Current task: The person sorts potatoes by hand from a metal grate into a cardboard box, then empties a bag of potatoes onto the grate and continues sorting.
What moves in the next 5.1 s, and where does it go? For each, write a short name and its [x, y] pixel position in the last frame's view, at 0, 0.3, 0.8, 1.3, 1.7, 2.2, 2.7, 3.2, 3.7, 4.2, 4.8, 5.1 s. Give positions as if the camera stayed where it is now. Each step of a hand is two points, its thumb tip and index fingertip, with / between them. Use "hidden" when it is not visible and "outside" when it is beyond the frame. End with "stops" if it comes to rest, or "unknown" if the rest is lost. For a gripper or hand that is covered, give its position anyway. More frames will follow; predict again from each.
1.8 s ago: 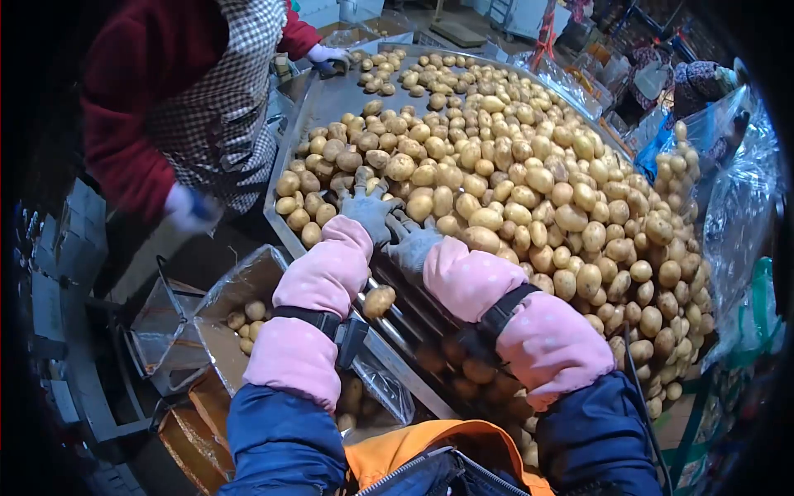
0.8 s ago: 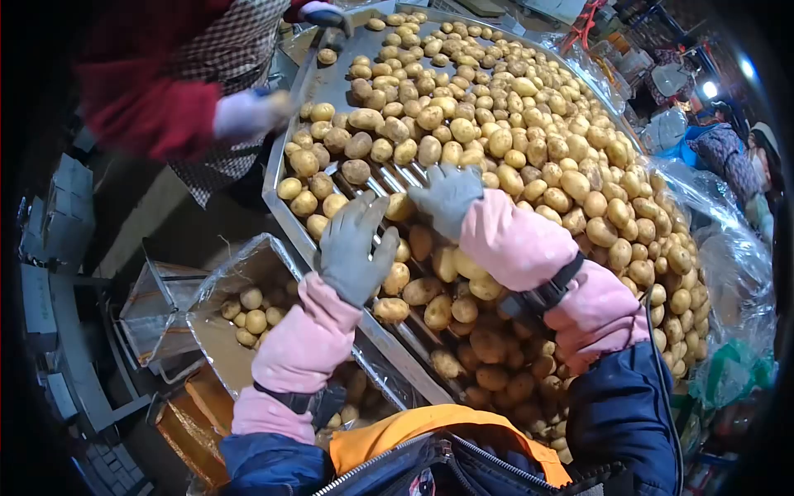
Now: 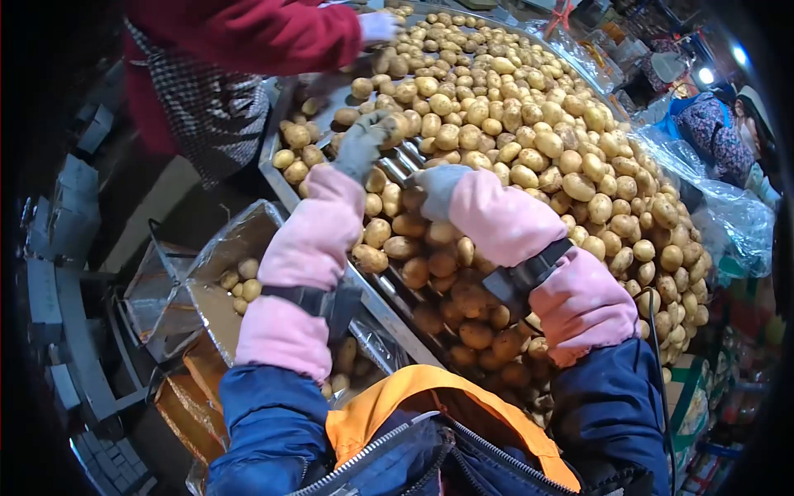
brown oval potato: [393, 126] [275, 261] hidden hidden hidden hidden hidden hidden hidden hidden hidden hidden
large yellow potato: hidden hidden hidden hidden hidden hidden [388, 119] [344, 153] [385, 159] hidden hidden hidden
round yellow potato: hidden hidden hidden hidden hidden hidden hidden hidden hidden hidden [344, 143] [360, 160]
left hand: [386, 122]/[390, 116] [263, 259]/[269, 239] [384, 257]/[382, 216] [355, 204]/[357, 169] [447, 281]/[451, 257] [388, 184]/[392, 168] [420, 242]/[421, 223] [434, 267]/[443, 239] [431, 273]/[436, 240] [404, 278]/[402, 253] [408, 259]/[396, 234] [357, 234]/[335, 204]
right hand: [428, 204]/[415, 190] [413, 212]/[412, 180] [422, 271]/[393, 221] [382, 230]/[383, 176] [457, 203]/[457, 167] [419, 193]/[430, 169] [408, 140]/[404, 132] [335, 151]/[334, 134] [371, 169]/[376, 148] [414, 247]/[395, 227] [361, 156]/[344, 149] [354, 184]/[353, 144]

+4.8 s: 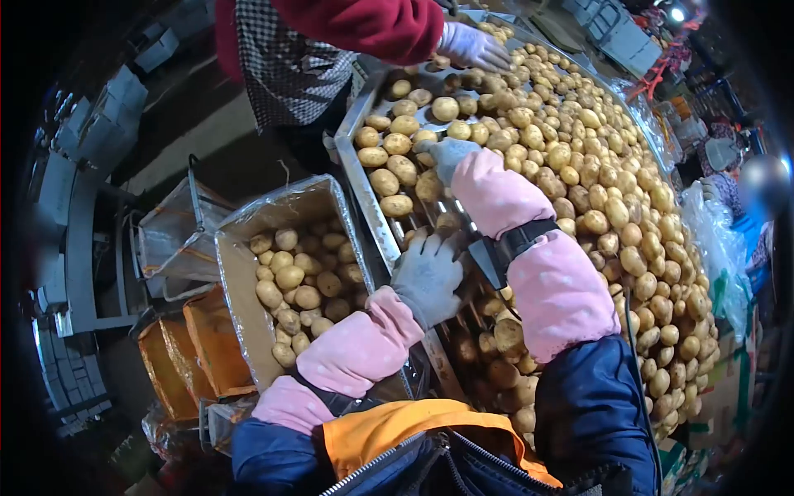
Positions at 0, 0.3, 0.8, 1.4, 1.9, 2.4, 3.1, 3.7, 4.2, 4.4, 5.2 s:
round yellow potato: [426, 145] [455, 171] [260, 402] hidden hidden hidden hidden hidden hidden hidden hidden
tan oval potato: hidden hidden hidden [415, 262] [398, 209] [194, 409] hidden hidden hidden hidden hidden
long tan potato: hidden hidden hidden hidden hidden hidden [495, 245] [502, 213] [482, 248] [423, 324] [190, 414]
pale yellow potato: hidden hidden hidden hidden hidden hidden hidden [430, 246] [430, 246] [425, 250] [167, 390]
left hand: [467, 284]/[462, 256] [438, 248]/[422, 209] [269, 407]/[262, 379] [196, 391]/[168, 373] [426, 265]/[427, 241] [187, 407]/[194, 391] [394, 365]/[409, 343] [419, 290]/[436, 267] [428, 282]/[452, 261] [407, 274]/[448, 284] [156, 396]/[164, 376]
right hand: [440, 164]/[423, 150] [442, 194]/[450, 152] [450, 383]/[445, 334] [490, 383]/[509, 333] [461, 360]/[460, 316] [475, 357]/[457, 314] [474, 353]/[495, 299] [498, 225]/[505, 206] [476, 217]/[476, 224] [440, 250]/[435, 224] [436, 342]/[412, 288]

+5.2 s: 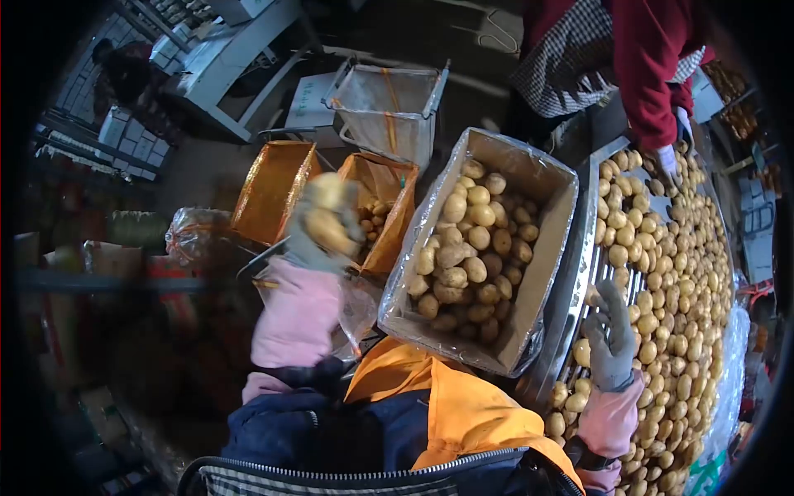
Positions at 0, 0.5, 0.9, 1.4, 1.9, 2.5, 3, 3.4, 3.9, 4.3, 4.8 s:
blemished oval potato: hidden hidden hidden hidden hidden [632, 392] [574, 314] [299, 196] hidden hidden hidden
left hand: [307, 187]/[334, 180] [548, 305]/[569, 274] [600, 304]/[615, 297] [617, 329]/[623, 321] [599, 337]/[612, 332] [619, 297]/[626, 272] [584, 277]/[601, 306] [287, 169]/[303, 170] [293, 189]/[289, 177] [480, 237]/[460, 215] [550, 196]/[550, 176]
right hand: [594, 331]/[606, 285] [581, 428]/[630, 408] [577, 360]/[619, 329] [606, 371]/[614, 348] [604, 327]/[615, 307] [656, 375]/[643, 370] [601, 352]/[603, 328] [598, 339]/[599, 319] [596, 340]/[599, 319] [599, 343]/[603, 319] [595, 350]/[601, 326]

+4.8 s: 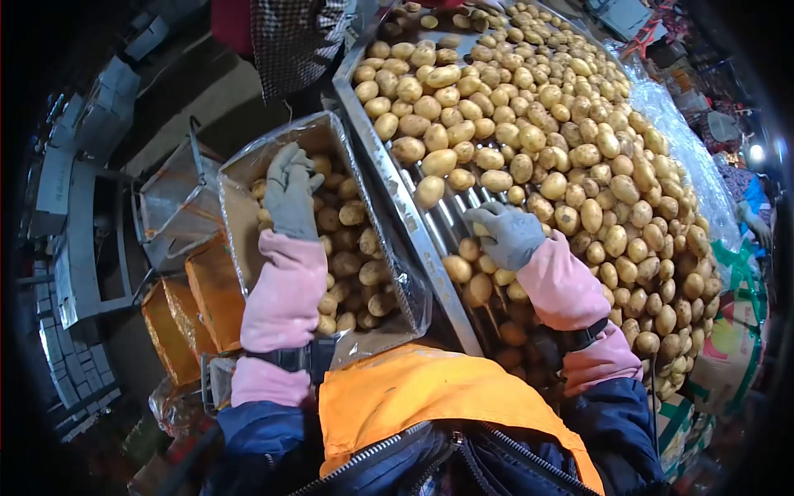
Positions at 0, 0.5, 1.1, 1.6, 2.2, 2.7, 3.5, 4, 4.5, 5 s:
round yellow potato: hidden hidden hidden [403, 176] [311, 246] [322, 229] [322, 229] [322, 229] hidden hidden
large yellow potato: hidden hidden hidden [564, 154] [453, 167] hidden hidden hidden hidden hidden
round tan potato: hidden hidden hidden hidden hidden hidden hidden [579, 271] [396, 250] hidden
small yellow potato: hidden hidden hidden hidden hidden hidden hidden [530, 270] [508, 257] hidden
left hand: [302, 163]/[293, 145] [440, 208]/[435, 183] [472, 134]/[471, 123] [413, 131]/[432, 137] [255, 242]/[290, 233] [436, 310]/[456, 281] [460, 236]/[466, 213] [481, 321]/[487, 288] [401, 268]/[409, 223] [375, 222]/[360, 179]
right hand: [485, 240]/[470, 215] [459, 174]/[444, 154] [515, 133]/[517, 117] [556, 170]/[550, 140] [451, 190]/[442, 154] [511, 339]/[515, 285] [547, 279]/[560, 250] [574, 256]/[566, 249] [506, 275]/[496, 240] [459, 190]/[484, 142]

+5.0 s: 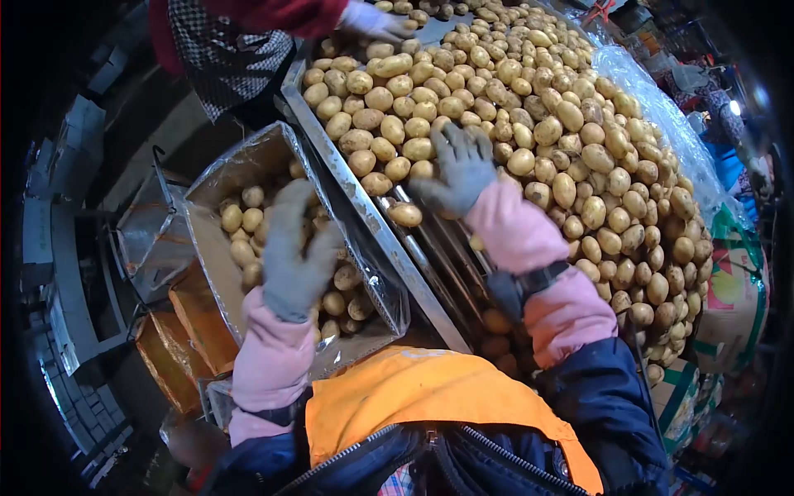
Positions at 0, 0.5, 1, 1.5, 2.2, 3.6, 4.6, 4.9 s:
tan oval potato: hidden hidden [431, 231] [314, 274] [300, 230] hidden hidden hidden
yellow oval potato: hidden hidden hidden [423, 163] [391, 95] hidden hidden hidden
left hand: [332, 230]/[310, 189] [428, 172]/[444, 150] [439, 227]/[441, 198] [311, 250]/[333, 250] [294, 213]/[312, 203] [436, 150]/[430, 117] [443, 114]/[439, 106] [447, 108]/[451, 89]
right hand: [420, 182]/[441, 128] [463, 186]/[456, 158] [423, 134]/[423, 111] [425, 198]/[417, 167] [408, 76]/[414, 74] [452, 173]/[478, 120] [478, 144]/[477, 124] [472, 152]/[479, 128]

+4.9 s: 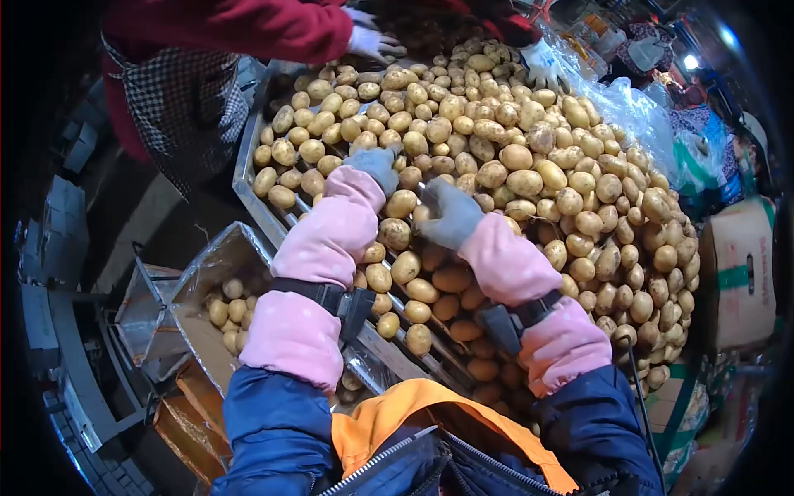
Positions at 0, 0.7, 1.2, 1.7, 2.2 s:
handful of small potatoes: hidden [286, 229] [251, 417] [243, 457] [198, 473]
golden oval potato: hidden [429, 251] [342, 317] hidden hidden
large oval potato: hidden hidden [440, 290] [376, 311] hidden
left hand: [394, 173]/[395, 149] [269, 243]/[278, 206] [222, 401]/[236, 398] [217, 441]/[228, 442] [183, 476]/[185, 468]
right hand: [424, 219]/[427, 190] [435, 255]/[428, 241] [426, 271]/[427, 237] [411, 325]/[391, 290] [340, 339]/[333, 299]

